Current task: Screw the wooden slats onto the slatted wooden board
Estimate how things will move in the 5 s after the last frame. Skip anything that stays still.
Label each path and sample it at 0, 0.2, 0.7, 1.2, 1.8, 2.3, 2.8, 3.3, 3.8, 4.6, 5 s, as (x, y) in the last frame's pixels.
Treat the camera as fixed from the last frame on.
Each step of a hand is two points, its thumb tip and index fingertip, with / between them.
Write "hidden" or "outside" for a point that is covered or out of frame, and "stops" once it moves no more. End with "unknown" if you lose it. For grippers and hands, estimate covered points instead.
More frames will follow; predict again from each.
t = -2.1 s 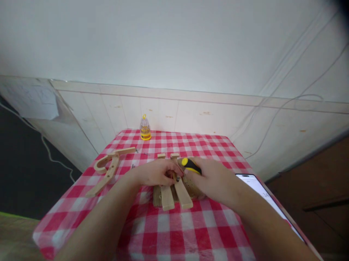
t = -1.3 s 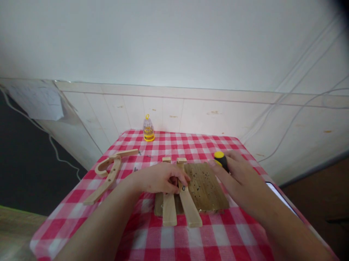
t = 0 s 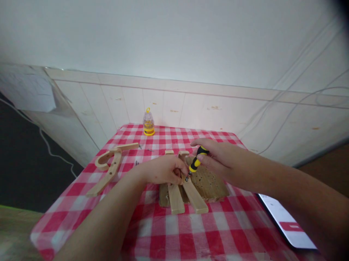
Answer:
right hand: (197, 155)/(198, 159) (188, 147)/(201, 152) (194, 144)/(213, 154) (198, 150)/(208, 155) (193, 151)/(193, 155) (190, 152)/(186, 152) (195, 157)/(190, 149) (190, 153)/(184, 150) (192, 152)/(187, 149) (191, 147)/(206, 155) (190, 155)/(201, 161)

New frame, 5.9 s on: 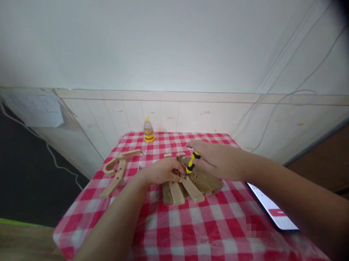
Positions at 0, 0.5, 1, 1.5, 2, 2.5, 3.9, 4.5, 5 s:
yellow and black screwdriver: (191, 163) (190, 162) (191, 166) (193, 165) (189, 164) (190, 167) (185, 163) (209, 161) (210, 168)
left hand: (181, 182)/(185, 182) (182, 181)/(185, 183) (181, 182)/(184, 183) (182, 182)/(187, 182) (181, 181)/(185, 181) (180, 181)/(184, 183) (180, 181)/(184, 181) (184, 180)/(190, 180) (168, 150)/(167, 145)
right hand: (192, 159)/(189, 157) (189, 157)/(180, 153) (184, 159)/(180, 161) (192, 157)/(188, 150) (185, 160)/(184, 153) (186, 158)/(179, 155) (182, 163)/(188, 163) (214, 147)/(209, 153) (207, 154)/(205, 163)

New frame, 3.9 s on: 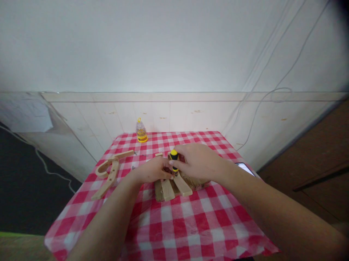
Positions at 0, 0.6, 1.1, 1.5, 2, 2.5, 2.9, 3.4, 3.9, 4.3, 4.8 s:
yellow and black screwdriver: (174, 161) (198, 158) (200, 165) (196, 167) (196, 166) (196, 166) (200, 161) (199, 161) (179, 156) (158, 151) (193, 144)
hooked wooden slat: (116, 158) (116, 158) (116, 158) (116, 158) (116, 158) (116, 158) (114, 159) (115, 162) (117, 161) (126, 151) (141, 135)
left hand: (171, 179)/(175, 178) (174, 178)/(181, 177) (159, 150)/(158, 145) (171, 160)/(169, 156) (168, 158)/(167, 157) (158, 152)/(162, 147) (138, 155)/(141, 153) (138, 156)/(139, 157) (137, 156)/(138, 157) (146, 151)/(148, 148) (138, 143)/(136, 138)
right hand: (171, 162)/(178, 161) (202, 145)/(198, 151) (197, 152)/(196, 161) (194, 154)/(196, 165) (193, 154)/(197, 165) (195, 154)/(196, 161) (200, 153)/(199, 158) (201, 154)/(201, 160) unknown

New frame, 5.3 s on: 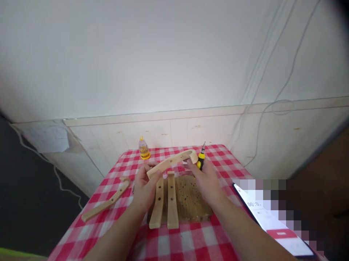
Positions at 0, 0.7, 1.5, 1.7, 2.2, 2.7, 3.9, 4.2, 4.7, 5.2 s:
yellow and black screwdriver: (201, 159) (188, 170) (190, 173) (190, 173) (191, 174) (188, 179) (195, 169) (188, 169) (189, 170) (194, 170)
hooked wooden slat: (172, 161) (191, 195) (192, 198) (192, 198) (191, 195) (189, 199) (187, 196) (188, 197) (186, 197) (185, 199)
left hand: (160, 171)/(155, 174) (172, 181)/(168, 194) (154, 174)/(154, 177) (162, 175)/(161, 163) (169, 178)/(166, 174) (169, 179)/(168, 174) (168, 178)/(167, 175) (168, 178)/(167, 175) (169, 178)/(167, 176) (165, 180)/(167, 171)
right hand: (188, 161)/(188, 159) (183, 172)/(185, 174) (186, 176)/(190, 178) (187, 177)/(189, 178) (186, 187)/(189, 179) (184, 189)/(186, 184) (188, 176)/(193, 177) (181, 175)/(181, 170) (183, 174)/(184, 174) (186, 176)/(182, 165)

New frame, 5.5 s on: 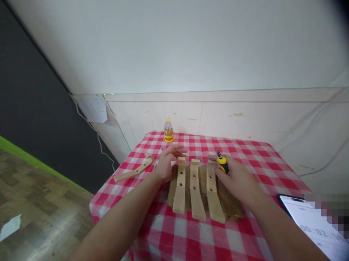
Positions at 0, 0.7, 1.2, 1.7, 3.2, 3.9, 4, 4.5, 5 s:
yellow and black screwdriver: (222, 163) (217, 164) (217, 164) (220, 164) (223, 170) (211, 175) (213, 173) (209, 168) (234, 159)
hooked wooden slat: (212, 191) (214, 194) (213, 194) (214, 193) (213, 195) (213, 198) (213, 198) (213, 193) (213, 193)
small metal screw: hidden hidden hidden hidden hidden (171, 161) (176, 160) (196, 174) (215, 158)
left hand: (178, 162)/(185, 149) (177, 159)/(185, 156) (187, 164)/(191, 160) (181, 155)/(189, 159) (166, 171)/(169, 168) (173, 160)/(174, 159) (177, 162)/(176, 159) (198, 177)/(193, 171) (185, 159)/(188, 161)
right hand: (215, 166)/(210, 158) (211, 166)/(208, 164) (211, 167)/(208, 165) (212, 167)/(206, 158) (214, 175)/(218, 174) (207, 180)/(205, 171) (207, 176)/(206, 169) (199, 174)/(194, 173) (221, 156)/(219, 162)

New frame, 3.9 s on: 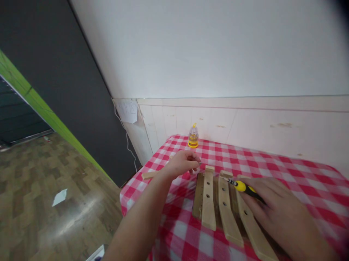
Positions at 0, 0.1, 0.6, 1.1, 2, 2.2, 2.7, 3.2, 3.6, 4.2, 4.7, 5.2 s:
yellow and black screwdriver: (246, 190) (250, 189) (246, 182) (284, 177) (296, 177) (284, 175) (279, 173) (299, 170) (337, 181) (270, 174) (269, 174) (266, 174)
small metal screw: (197, 166) (204, 166) (229, 185) (255, 171) (266, 168) (256, 170) (249, 186) (242, 189) (243, 189) (244, 190) (241, 190) (241, 188)
left hand: (199, 166)/(200, 165) (206, 169)/(204, 165) (232, 190)/(225, 181) (215, 166)/(219, 169) (262, 191)/(259, 192) (261, 174)/(258, 182) (251, 187)/(250, 193) (246, 191)/(246, 195) (245, 195)/(242, 199) (244, 192)/(241, 198) (244, 194)/(240, 197) (242, 193)/(237, 196)
right hand: (241, 195)/(238, 185) (242, 191)/(240, 182) (232, 186)/(226, 183) (265, 170)/(260, 177) (280, 168)/(267, 173) (270, 169)/(262, 173) (265, 171)/(265, 181) (297, 181)/(295, 159) (342, 183)/(302, 176) (276, 174)/(281, 158) (272, 179)/(279, 162) (269, 180)/(277, 159)

